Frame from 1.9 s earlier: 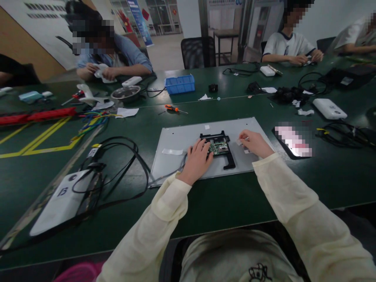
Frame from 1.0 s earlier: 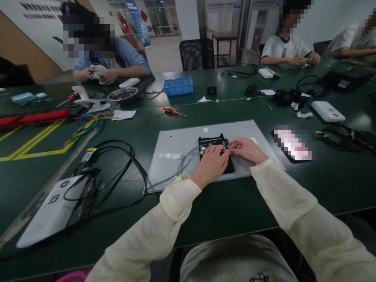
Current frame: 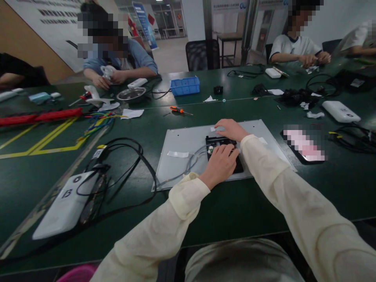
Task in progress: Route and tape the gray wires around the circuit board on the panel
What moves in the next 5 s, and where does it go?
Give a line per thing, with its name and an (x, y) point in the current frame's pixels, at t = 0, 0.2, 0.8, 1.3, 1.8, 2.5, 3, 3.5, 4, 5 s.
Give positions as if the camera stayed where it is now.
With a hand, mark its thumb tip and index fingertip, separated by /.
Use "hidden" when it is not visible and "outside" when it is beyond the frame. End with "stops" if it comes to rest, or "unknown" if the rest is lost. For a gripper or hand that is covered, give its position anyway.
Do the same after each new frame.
long white tape strip: (178, 154) (178, 154) (178, 154) (178, 154) (178, 154) (180, 154) (182, 155) (182, 148) (194, 154) (195, 159)
left hand: (234, 159)/(237, 154) (234, 159)/(237, 153) (223, 157)/(224, 149) (223, 157)/(223, 150) (223, 157)/(223, 149) (182, 143)/(182, 139) (174, 150)/(170, 148) (172, 144)/(175, 142) (188, 146)/(188, 147) (193, 150)/(194, 149)
right hand: (217, 132)/(214, 129) (215, 132)/(214, 131) (219, 130)/(218, 131) (215, 137)/(212, 138) (219, 134)/(214, 133) (227, 152)/(220, 149) (225, 156)/(221, 151) (225, 155)/(221, 151) (219, 160)/(213, 149) (204, 188)/(199, 171)

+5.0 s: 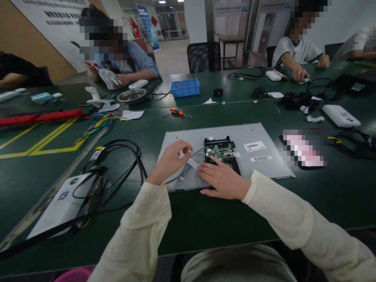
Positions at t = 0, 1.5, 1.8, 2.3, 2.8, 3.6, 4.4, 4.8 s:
short white tape strip: (236, 154) (236, 154) (236, 154) (236, 154) (238, 153) (246, 149) stops
left hand: (191, 154)/(192, 152) (195, 163)/(191, 163) (194, 163)/(191, 162) (194, 163)/(191, 161) (205, 137)/(205, 135) (211, 141)/(211, 137) (211, 134)/(212, 134) (203, 137)/(202, 136)
right hand: (201, 194)/(197, 175) (203, 193)/(199, 177) (204, 194)/(199, 178) (208, 187)/(203, 176) (242, 153)/(240, 149) (248, 149)/(246, 149) (249, 146)/(243, 143) (234, 153)/(227, 146)

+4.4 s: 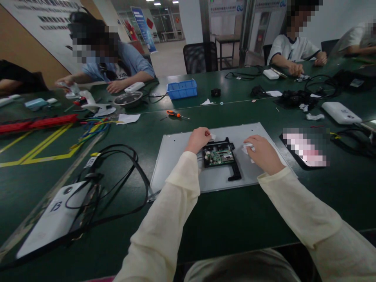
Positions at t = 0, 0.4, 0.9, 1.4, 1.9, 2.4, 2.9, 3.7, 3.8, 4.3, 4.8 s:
long white tape strip: (192, 167) (192, 167) (193, 168) (179, 164) (177, 162) (174, 160) (174, 160) (174, 160) (174, 160) (174, 160) hidden
left hand: (210, 136)/(210, 136) (201, 140)/(200, 138) (187, 160)/(188, 158) (171, 159)/(177, 157) (208, 135)/(207, 132) (212, 138)/(211, 136) (213, 139)/(213, 137) (208, 137)/(212, 137) (208, 137)/(211, 137) (211, 136)/(212, 135) (209, 137)/(210, 140)
right hand: (248, 147)/(243, 144) (234, 155)/(227, 148) (228, 165)/(221, 157) (231, 161)/(223, 153) (227, 167)/(220, 160) stops

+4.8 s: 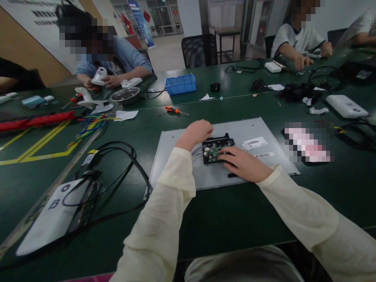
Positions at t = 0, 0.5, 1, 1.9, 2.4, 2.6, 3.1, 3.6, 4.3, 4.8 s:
short white tape strip: (248, 145) (248, 145) (248, 145) (249, 145) (246, 145) (246, 145) (245, 145) (246, 145) (235, 150) (235, 150)
left hand: (208, 133)/(209, 136) (207, 135)/(209, 138) (207, 134)/(207, 135) (208, 134)/(209, 136) (209, 135)/(208, 134) (209, 135)/(208, 133) (208, 135)/(208, 133) (220, 128)/(216, 131) (232, 161)/(238, 153) (233, 162)/(238, 154)
right hand: (226, 164)/(218, 159) (226, 165)/(218, 159) (226, 164)/(218, 158) (251, 142)/(248, 136) (250, 148)/(247, 145) (249, 147)/(248, 144) (249, 148)/(248, 145) (248, 146)/(246, 146) (239, 150)/(235, 151) (239, 152)/(237, 152)

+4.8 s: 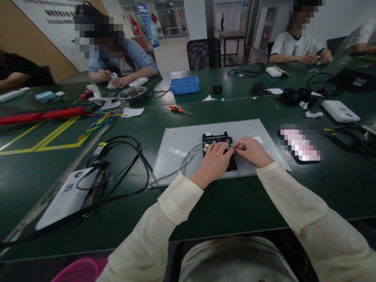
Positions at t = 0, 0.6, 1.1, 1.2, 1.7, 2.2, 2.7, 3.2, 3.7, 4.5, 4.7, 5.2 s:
long white tape strip: (178, 152) (180, 154) (179, 152) (179, 151) (186, 159) (190, 162) (192, 163) (191, 163) (190, 163) (191, 162) (188, 160) (179, 154)
left hand: (229, 157)/(234, 151) (173, 147)/(166, 141) (171, 148)/(173, 146) (171, 144)/(171, 142) (182, 152)/(183, 149) (191, 158)/(191, 156) (190, 158)/(189, 157) (186, 157)/(188, 157) (184, 155)/(186, 156) (186, 154)/(186, 152) (182, 152)/(185, 151) (172, 151)/(173, 148)
right hand: (236, 150)/(234, 150) (225, 155)/(221, 154) (222, 160)/(216, 159) (221, 160)/(215, 158) (200, 191)/(192, 172) unknown

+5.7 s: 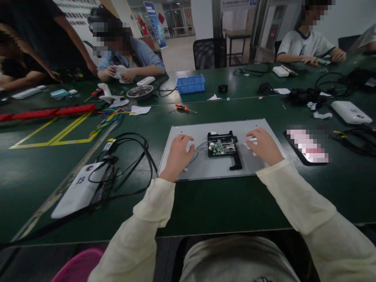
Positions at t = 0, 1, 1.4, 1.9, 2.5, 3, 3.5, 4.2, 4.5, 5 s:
left hand: (192, 145)/(195, 141) (212, 133)/(214, 133) (209, 129)/(211, 130) (204, 127)/(206, 128) (193, 152)/(196, 150) (194, 146)/(196, 146) (211, 132)/(211, 130) (210, 132)/(212, 131) stops
right hand: (246, 141)/(245, 138) (228, 159)/(220, 153) (227, 159)/(220, 151) (240, 144)/(235, 137) (231, 155)/(224, 148) stops

